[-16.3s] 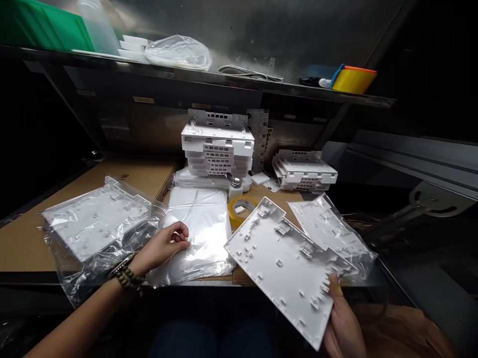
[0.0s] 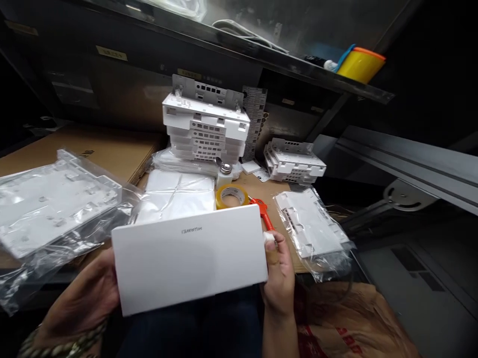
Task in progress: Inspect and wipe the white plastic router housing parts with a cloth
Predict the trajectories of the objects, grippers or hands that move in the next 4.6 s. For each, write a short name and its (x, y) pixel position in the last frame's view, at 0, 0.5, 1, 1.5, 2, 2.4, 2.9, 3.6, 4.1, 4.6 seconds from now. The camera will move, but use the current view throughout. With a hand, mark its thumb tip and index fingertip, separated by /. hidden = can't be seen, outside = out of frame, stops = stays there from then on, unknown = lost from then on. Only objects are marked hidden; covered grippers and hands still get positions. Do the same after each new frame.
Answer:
white plastic router housing: (190, 259) (181, 261) (198, 256) (228, 272) (192, 241) (188, 233) (165, 239) hidden hidden (191, 271)
small white cloth: (269, 239) (281, 236) (275, 235) (301, 260) (266, 233) (159, 308) (251, 238) (260, 233) (262, 222) (249, 220)
right hand: (269, 242)/(265, 237) (285, 236)/(276, 234) (277, 236)/(272, 234) (304, 258)/(295, 252) (261, 239)/(266, 229) (164, 306)/(151, 309) (250, 243)/(248, 239) (260, 237)/(257, 233) (265, 226)/(261, 221) (255, 222)/(255, 217)

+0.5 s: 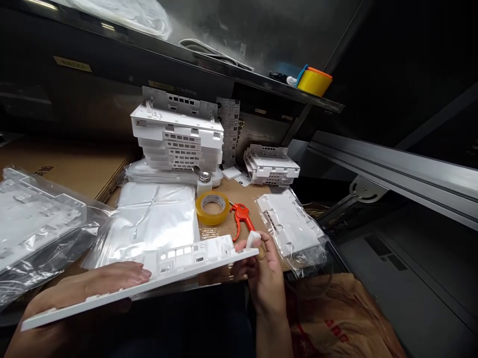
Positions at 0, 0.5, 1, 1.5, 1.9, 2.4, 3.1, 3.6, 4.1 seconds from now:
white plastic router housing: (153, 278) (171, 270) (206, 283) (166, 256) (162, 248) (135, 257) hidden hidden (165, 287)
small white cloth: (254, 239) (249, 239) (271, 260) (239, 238) (123, 333) (225, 245) (234, 239) (232, 228) (220, 227)
right hand: (259, 238)/(252, 238) (252, 240)/(250, 238) (277, 257)/(270, 252) (237, 244)/(242, 234) (130, 330)/(113, 336) (226, 250)/(224, 246) (236, 242)/(233, 239) (238, 231)/(234, 227) (229, 228)/(229, 224)

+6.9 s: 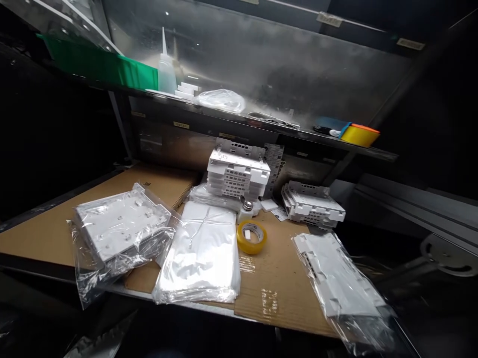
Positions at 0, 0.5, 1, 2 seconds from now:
white plastic router housing: hidden hidden (223, 328) (278, 319)

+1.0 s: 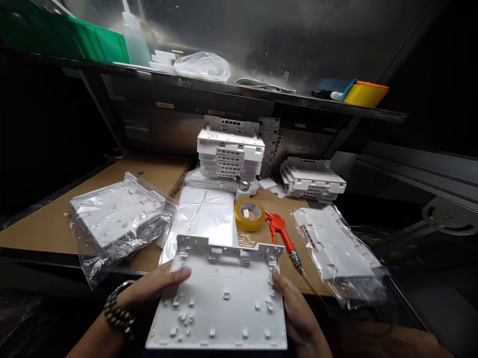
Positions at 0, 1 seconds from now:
white plastic router housing: (223, 296) (277, 285)
clear plastic bag: (203, 219) (203, 229)
left hand: (192, 261)/(200, 268) (204, 240)/(197, 232)
right hand: (273, 269)/(252, 270) (321, 275)/(296, 266)

